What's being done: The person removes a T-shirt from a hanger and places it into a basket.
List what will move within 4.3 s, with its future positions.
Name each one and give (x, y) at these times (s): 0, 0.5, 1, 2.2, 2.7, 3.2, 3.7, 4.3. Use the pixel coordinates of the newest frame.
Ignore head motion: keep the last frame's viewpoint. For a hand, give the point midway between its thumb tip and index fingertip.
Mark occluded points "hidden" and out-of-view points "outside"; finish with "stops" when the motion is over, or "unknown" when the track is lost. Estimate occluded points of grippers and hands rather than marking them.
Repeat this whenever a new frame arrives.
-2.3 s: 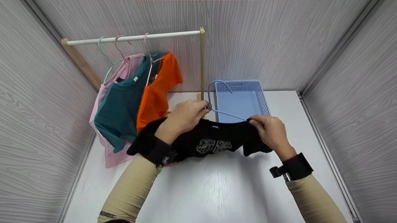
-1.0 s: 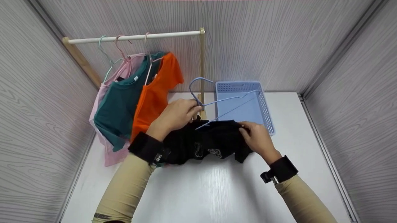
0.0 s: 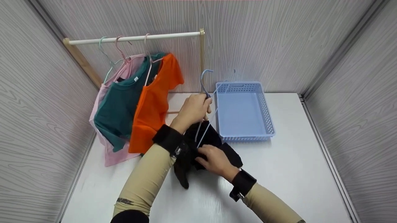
black T-shirt: (197, 152) (199, 152) (198, 155) (200, 160) (200, 160) (199, 160) (199, 165) (216, 154)
blue hanger: (210, 102) (200, 101) (186, 97) (185, 67) (189, 66) stops
left hand: (208, 100) (197, 95) (185, 94) (184, 57) (186, 70) (176, 121) (179, 138) (179, 138)
right hand: (195, 155) (195, 158) (206, 162) (226, 155) (223, 158) (198, 161) (204, 168) (220, 139)

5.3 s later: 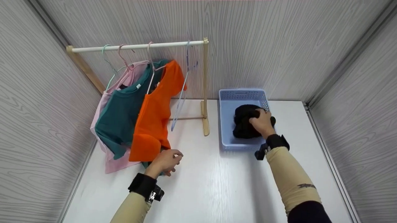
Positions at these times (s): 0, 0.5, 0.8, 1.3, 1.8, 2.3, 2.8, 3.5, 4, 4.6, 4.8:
orange T-shirt: (154, 113) (154, 113) (154, 113) (154, 113) (154, 113) (156, 115) (152, 114) (145, 123) (146, 133) (170, 140) (185, 143)
light pink hanger: (154, 71) (154, 71) (154, 71) (154, 71) (154, 71) (154, 71) (147, 65) (152, 78) (162, 109) (186, 104) (205, 109)
left hand: (180, 154) (180, 153) (175, 144) (151, 109) (144, 103) (145, 98) (132, 91) (123, 101) (130, 113) (153, 106) (170, 109)
right hand: (251, 111) (238, 130) (241, 133) (238, 143) (237, 151) (236, 154) (232, 155) (233, 157) (237, 159) (241, 147) (250, 141)

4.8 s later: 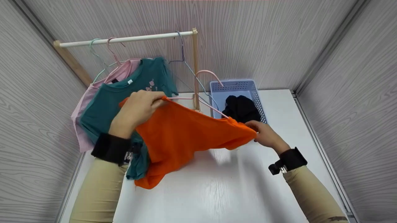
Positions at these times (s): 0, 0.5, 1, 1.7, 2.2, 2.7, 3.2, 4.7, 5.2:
orange T-shirt: (180, 133) (202, 137) (204, 139) (204, 144) (204, 142) (205, 141) (204, 142) (196, 167) (195, 166)
light pink hanger: (197, 98) (215, 103) (216, 104) (212, 113) (202, 114) (201, 112) (198, 111) (212, 107) (182, 113)
left hand: (163, 99) (183, 106) (187, 111) (209, 112) (199, 113) (197, 111) (195, 110) (208, 105) (180, 111)
right hand: (242, 127) (255, 118) (243, 119) (242, 120) (257, 120) (256, 120) (254, 121) (207, 159) (227, 151)

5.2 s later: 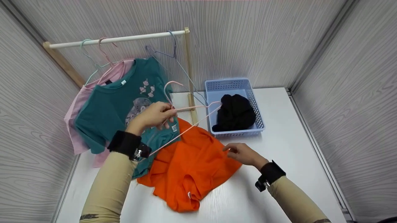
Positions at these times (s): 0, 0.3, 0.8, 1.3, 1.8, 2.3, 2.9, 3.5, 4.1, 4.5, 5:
orange T-shirt: (191, 167) (191, 167) (191, 167) (191, 167) (191, 167) (191, 167) (190, 165) (198, 163) (218, 150) (231, 132) (241, 91)
light pink hanger: (176, 113) (162, 121) (156, 90) (159, 72) (164, 71) (167, 65) stops
left hand: (174, 111) (158, 120) (155, 84) (158, 60) (163, 61) (166, 78) (169, 121) (168, 129) (167, 130) (166, 131) (164, 132)
right hand: (222, 150) (225, 149) (227, 149) (229, 152) (227, 153) (219, 152) (187, 167) (210, 161) (228, 132) (245, 110) (254, 81)

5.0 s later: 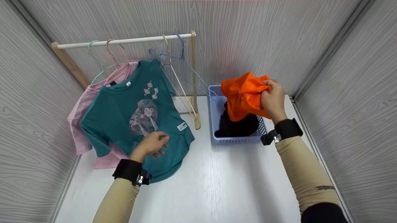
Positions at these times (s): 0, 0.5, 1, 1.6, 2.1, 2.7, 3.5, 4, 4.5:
orange T-shirt: (246, 96) (237, 114) (239, 121) stops
dark pink hanger: (118, 66) (118, 66) (118, 66) (118, 66) (118, 66) (118, 66) (122, 66) (110, 63) (106, 63)
left hand: (166, 135) (164, 138) (168, 139) (170, 138) (165, 122) (109, 83) (113, 86) (97, 80) (90, 82)
right hand: (259, 86) (235, 127) (240, 138) (243, 133) (234, 131) (226, 143) (227, 148) (226, 151) (225, 152)

